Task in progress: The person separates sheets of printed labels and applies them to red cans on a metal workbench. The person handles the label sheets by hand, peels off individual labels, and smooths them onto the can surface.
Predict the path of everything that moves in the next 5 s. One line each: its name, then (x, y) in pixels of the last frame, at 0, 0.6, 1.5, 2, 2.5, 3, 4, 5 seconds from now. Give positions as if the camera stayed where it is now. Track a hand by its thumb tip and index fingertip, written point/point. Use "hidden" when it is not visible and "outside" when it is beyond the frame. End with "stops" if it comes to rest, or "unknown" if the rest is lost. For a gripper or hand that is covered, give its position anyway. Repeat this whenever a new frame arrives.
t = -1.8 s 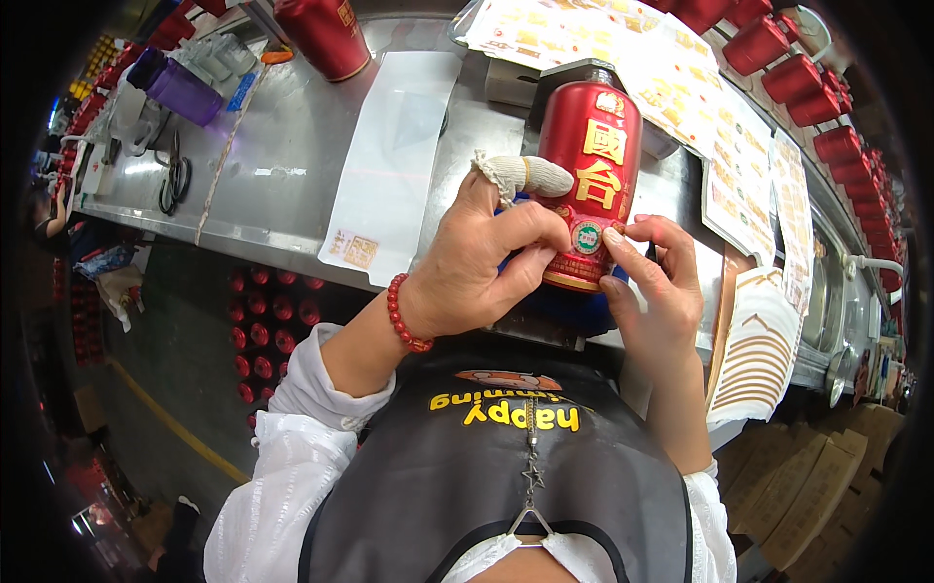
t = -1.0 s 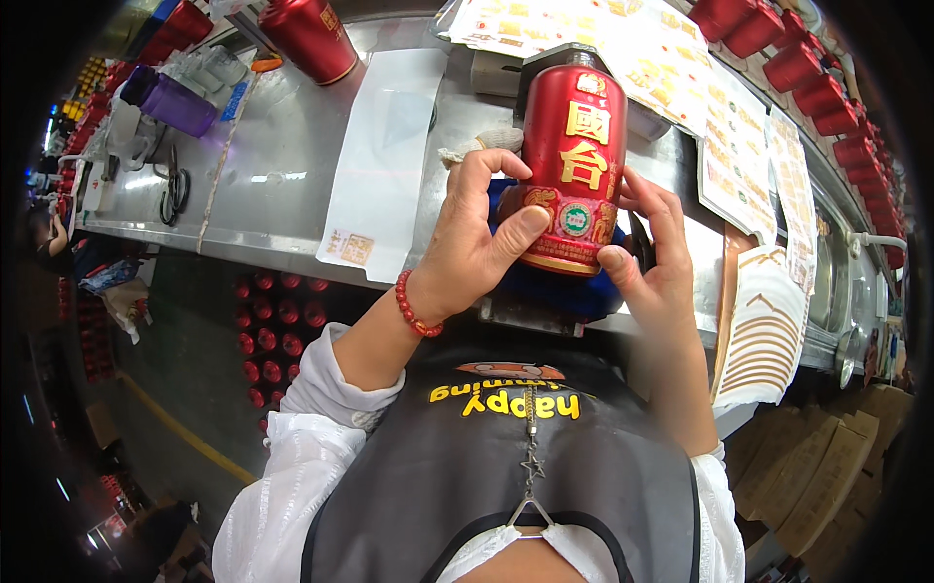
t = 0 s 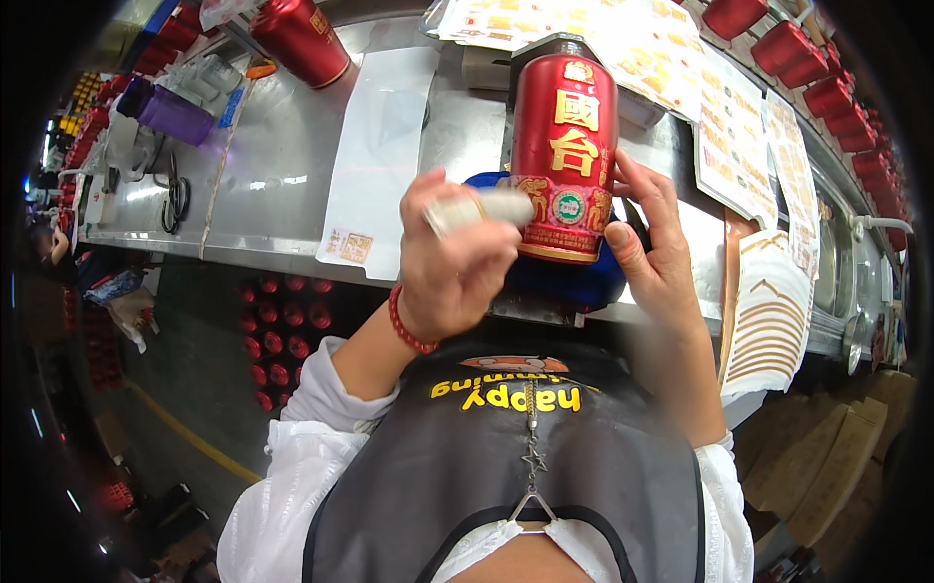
dark green scraper card: (636, 226) (636, 226) hidden hidden hidden hidden (598, 221) (628, 252)
gold patterned band label with green seal: (566, 207) (567, 205) (571, 209) (570, 203) (565, 206) (552, 204) (538, 203) (541, 202)
left hand: (515, 248)/(509, 218) (516, 258)/(502, 201) (540, 189)/(507, 128) (542, 266)/(522, 193) (559, 253)/(527, 154) (562, 265)/(505, 146) (564, 262)/(514, 146) (575, 207)/(505, 115)
right hand: (599, 226)/(617, 152) (597, 237)/(624, 152) (588, 266)/(592, 205) (594, 263)/(599, 207) (586, 268)/(592, 208) (588, 267)/(597, 206) (612, 197)/(624, 175) (621, 227)/(617, 206)

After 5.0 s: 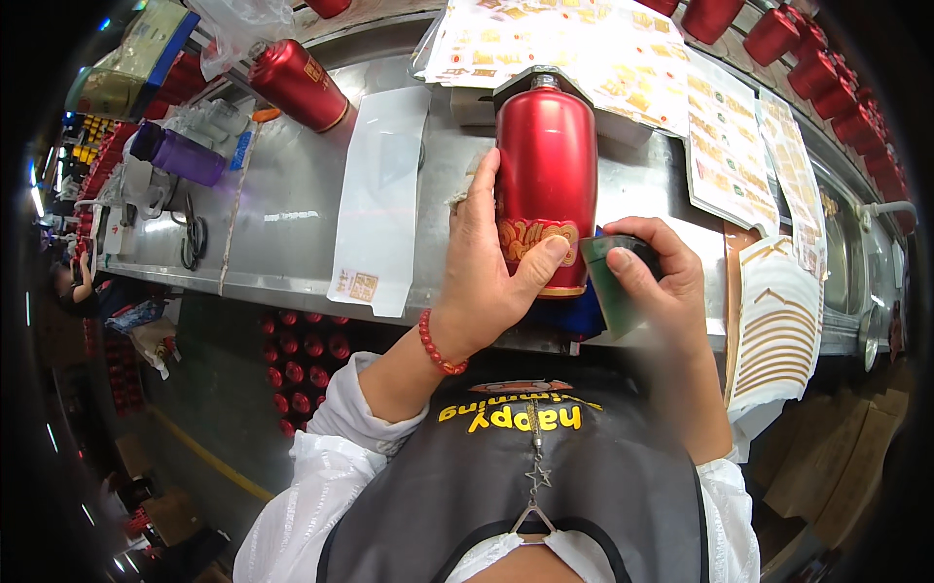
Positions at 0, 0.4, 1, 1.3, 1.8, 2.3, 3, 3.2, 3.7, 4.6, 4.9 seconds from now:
dark green scraper card: (617, 280) (610, 282) (614, 275) (625, 264) (644, 244) (664, 224) (573, 259) (588, 233) (581, 245) (614, 253) (613, 254)
gold patterned band label with green seal: (528, 239) (534, 239) (558, 250) (552, 245) (551, 241) (540, 239) (541, 235) (531, 237) (550, 238) stops
left hand: (561, 242)/(490, 156) (566, 233)/(492, 153) (549, 239)/(563, 217) (546, 233)/(556, 207) (537, 233)/(501, 164) (550, 295)/(494, 183) (545, 290)/(494, 180) (555, 289)/(494, 174) (556, 290)/(490, 170) (537, 233)/(494, 165) (524, 238)/(498, 166)
right hand: (608, 257)/(606, 236) (602, 253)/(598, 232) (614, 249)/(611, 221) (604, 251)/(600, 227) (576, 235)/(593, 240) (642, 218)/(646, 185) (586, 277)/(583, 258) (579, 284)/(579, 257) (572, 292)/(570, 262) (619, 227)/(622, 213) (613, 235)/(618, 200)

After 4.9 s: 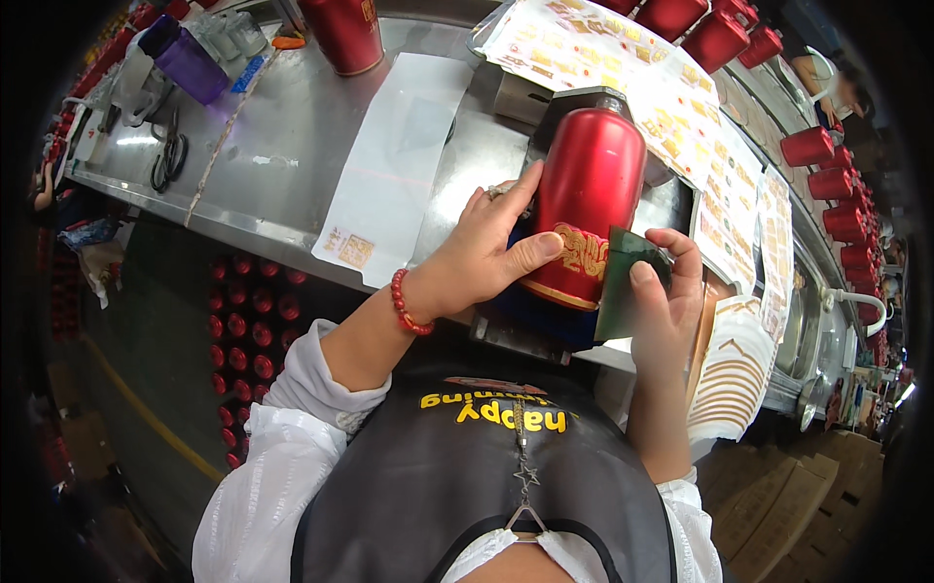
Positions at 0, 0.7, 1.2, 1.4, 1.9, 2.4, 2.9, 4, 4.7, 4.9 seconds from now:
red bottle with gold lettering: (588, 203) (576, 192) (583, 200) (582, 201) (586, 204) (591, 204) (586, 202) (524, 191) (538, 201) (576, 202)
dark green scraper card: (629, 281) (598, 249) (628, 278) (624, 276) (622, 276) (634, 279) (656, 304) hidden hidden hidden
gold patterned band label with green seal: (581, 252) (565, 243) (582, 245) (579, 244) (578, 246) (599, 252) hidden (530, 252) (551, 263) hidden
small clear label with gold characters: hidden hidden hidden hidden hidden hidden hidden (761, 325) (730, 297) (713, 282)
left hand: (562, 246)/(537, 167) (557, 301)/(538, 179) (500, 294)/(511, 263) (505, 285)/(525, 268) (530, 297)/(561, 288) (544, 291)/(557, 213) (547, 291)/(545, 209) (463, 275)/(453, 196) (500, 316)/(460, 193) (550, 320)/(511, 181)
right hand: (635, 265)/(645, 235) (601, 223)/(602, 191) (639, 255)/(645, 232) (634, 254)/(639, 232) (630, 255)/(634, 234) (640, 261)/(648, 236) (653, 303)/(670, 273) (773, 332)/(771, 338) (791, 327)/(792, 325) (807, 290)/(811, 294)

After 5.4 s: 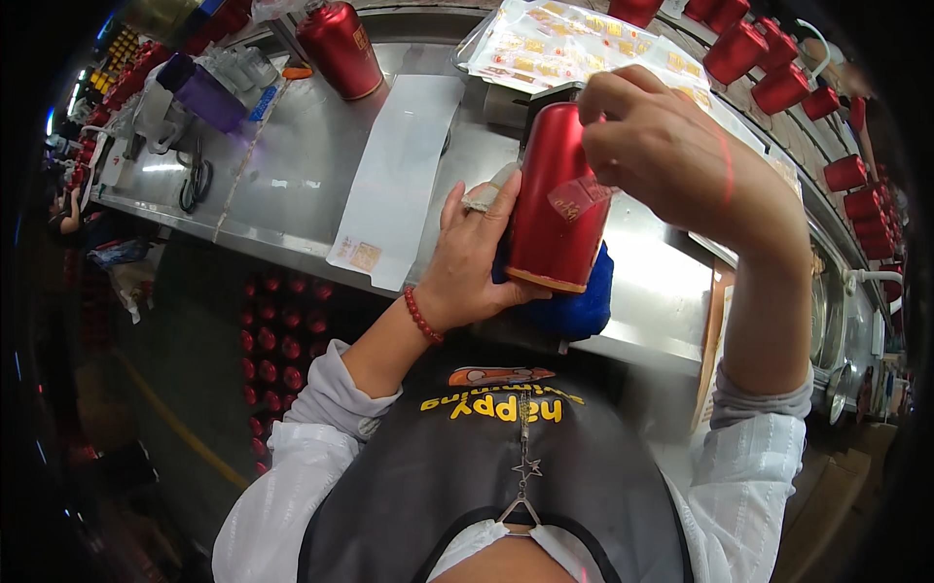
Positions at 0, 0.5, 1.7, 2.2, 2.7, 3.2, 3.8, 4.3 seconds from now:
red bottle with gold lettering: (562, 192) (559, 192) (552, 186) (540, 178) (541, 177) (544, 180) stops
small clear label with gold characters: (578, 195) (569, 189) (562, 180) (548, 172) (549, 170) (550, 175) (557, 184) (561, 177)
left hand: (550, 298)/(516, 173) (529, 294)/(550, 287) (540, 264)/(515, 186) (535, 259)/(506, 171) (526, 243)/(499, 166) (501, 234)/(492, 172) (549, 192)/(509, 122) (555, 182)/(515, 115)
right hand: (613, 168)/(626, 164) (584, 153)/(587, 144) (572, 149)/(560, 119) (559, 136)/(546, 105) (558, 136)/(550, 109) (571, 133)/(570, 116) (576, 193)/(578, 147) (576, 215)/(579, 159)

